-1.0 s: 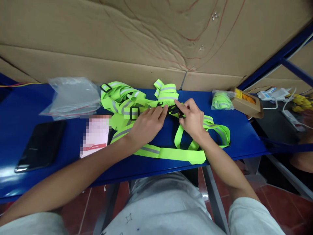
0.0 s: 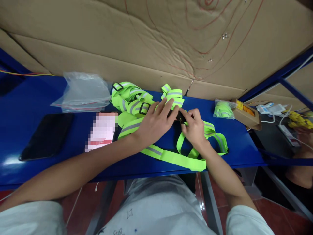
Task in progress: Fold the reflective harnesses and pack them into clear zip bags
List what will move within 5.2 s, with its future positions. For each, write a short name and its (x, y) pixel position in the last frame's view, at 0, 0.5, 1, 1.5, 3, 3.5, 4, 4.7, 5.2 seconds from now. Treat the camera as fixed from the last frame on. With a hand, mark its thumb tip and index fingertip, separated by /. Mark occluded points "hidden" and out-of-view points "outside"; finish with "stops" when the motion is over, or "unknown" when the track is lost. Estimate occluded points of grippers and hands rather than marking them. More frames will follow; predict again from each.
neon green reflective harness: (172, 137) (173, 137) (178, 137) (175, 133) (176, 125) (176, 142) (178, 132) (179, 135) (178, 129)
left hand: (172, 117)/(176, 109) (173, 123)/(176, 112) (182, 135)/(181, 119) (179, 120)/(183, 108) (180, 117)/(181, 106) (183, 123)/(182, 116) (186, 131)/(183, 124) (182, 126)/(182, 111) (177, 107)/(175, 90)
right hand: (185, 121)/(179, 109) (181, 124)/(175, 111) (188, 118)/(193, 104) (197, 127)/(182, 105) (176, 93)/(169, 89) (175, 111)/(165, 97) unknown

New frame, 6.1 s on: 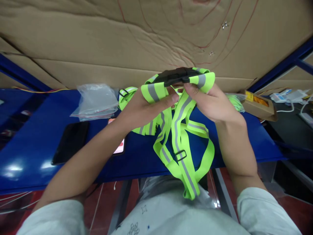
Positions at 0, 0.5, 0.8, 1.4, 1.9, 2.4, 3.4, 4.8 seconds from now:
neon green reflective harness: (180, 124) (176, 131) (180, 134) (177, 135) (179, 135) (173, 119) (170, 119) (180, 116)
left hand: (180, 95)/(180, 95) (180, 101)/(177, 91) (183, 113)/(179, 107) (184, 127)/(183, 116) (183, 120)/(182, 114) (181, 125)/(179, 128) (184, 122)/(186, 114) (188, 132)/(188, 126)
right hand: (179, 85)/(168, 89) (177, 100)/(169, 68) (173, 95)/(177, 106) (172, 92)/(169, 93) (166, 101)/(168, 97) (183, 81)/(177, 99) (165, 98)/(164, 93) (180, 83)/(180, 91)

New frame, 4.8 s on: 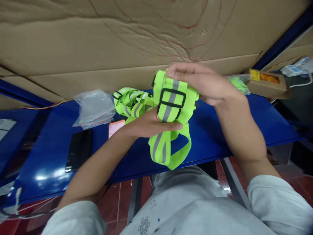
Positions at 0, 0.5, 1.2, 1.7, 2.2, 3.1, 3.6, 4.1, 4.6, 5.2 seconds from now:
neon green reflective harness: (172, 111) (171, 102) (179, 75) (176, 78) (171, 89) (167, 106) (157, 100) (175, 74) (176, 62) (160, 87)
left hand: (184, 127)/(184, 120) (179, 128)/(195, 115) (179, 105)/(172, 102) (181, 111)/(178, 103) (182, 117)/(179, 109) (179, 128)/(183, 119) (171, 121)/(171, 109) (180, 122)/(180, 116) (178, 125)/(179, 113) (178, 108)/(179, 103)
right hand: (161, 74)/(167, 83) (167, 65)/(162, 66) (171, 71)/(174, 28) (164, 75)/(161, 35) (164, 77)/(157, 52) (161, 84)/(162, 82) (150, 110)/(144, 75) (169, 70)/(176, 61) (171, 62)/(166, 41) (156, 101)/(141, 64)

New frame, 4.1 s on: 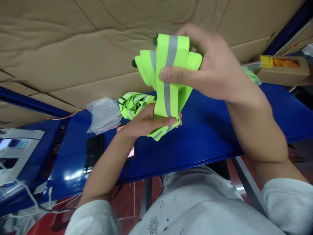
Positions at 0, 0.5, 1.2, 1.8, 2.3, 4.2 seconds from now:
neon green reflective harness: (169, 75) (167, 63) (156, 89) (161, 92) (162, 97) (184, 120)
left hand: (180, 124)/(181, 117) (176, 127)/(178, 114) (177, 109)/(179, 103) (175, 123)/(182, 118) (174, 126)/(176, 117) (183, 128)/(191, 112)
right hand: (160, 73)/(168, 61) (160, 64)/(155, 43) (151, 105)/(133, 70) (146, 72)/(162, 87) unknown

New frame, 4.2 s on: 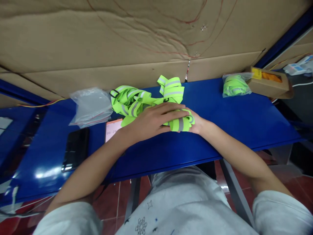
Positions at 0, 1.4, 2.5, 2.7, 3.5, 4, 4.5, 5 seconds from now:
neon green reflective harness: (180, 120) (181, 119) (209, 132) (209, 133) (204, 139) (201, 141) (200, 137) (197, 139)
clear zip bag: hidden (91, 105) (175, 131) (176, 131) (171, 135) (173, 137) (176, 155) (171, 162)
left hand: (178, 128)/(188, 112) (90, 114)/(90, 112) (185, 152)/(196, 116) (193, 152)/(199, 115) (194, 153)/(200, 116) (200, 158)/(204, 116) (205, 156)/(206, 112) (198, 149)/(193, 130)
right hand: (172, 102)/(171, 113) (179, 112)/(175, 106) (210, 124)/(205, 120) (210, 125)/(205, 121) (204, 128)/(203, 129) (197, 128)/(195, 129) (194, 133)/(190, 129) (196, 142)/(194, 135)

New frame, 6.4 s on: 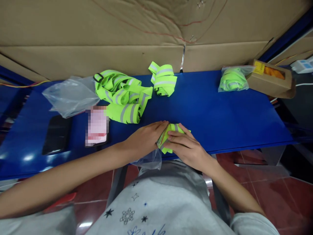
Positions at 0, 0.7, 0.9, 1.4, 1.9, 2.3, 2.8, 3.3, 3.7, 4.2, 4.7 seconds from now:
neon green reflective harness: (171, 138) (173, 137) (169, 141) (176, 149) (177, 139) (180, 135) (177, 135) (160, 146) (155, 141) (169, 133) (149, 162)
clear zip bag: (153, 155) (153, 157) (149, 164) (148, 165) (151, 159) (156, 158) (157, 153) (154, 150) (152, 143) (168, 133) (154, 161)
left hand: (162, 138)/(169, 125) (163, 138)/(171, 127) (169, 144)/(170, 135) (182, 154)/(176, 152) (182, 152)/(179, 142) (189, 153)/(183, 142) (190, 145)/(185, 127) (183, 142)/(184, 120) (183, 135)/(187, 115) (184, 126)/(186, 119) (182, 142)/(178, 145)
right hand: (175, 147)/(164, 147) (177, 142)/(168, 132) (174, 144)/(167, 135) (169, 134)/(173, 139) (177, 135)/(171, 133) (176, 136)/(177, 125) (189, 140)/(185, 119) (169, 155)/(162, 137) (177, 155)/(161, 125) (184, 118)/(185, 119) (177, 151)/(167, 146)

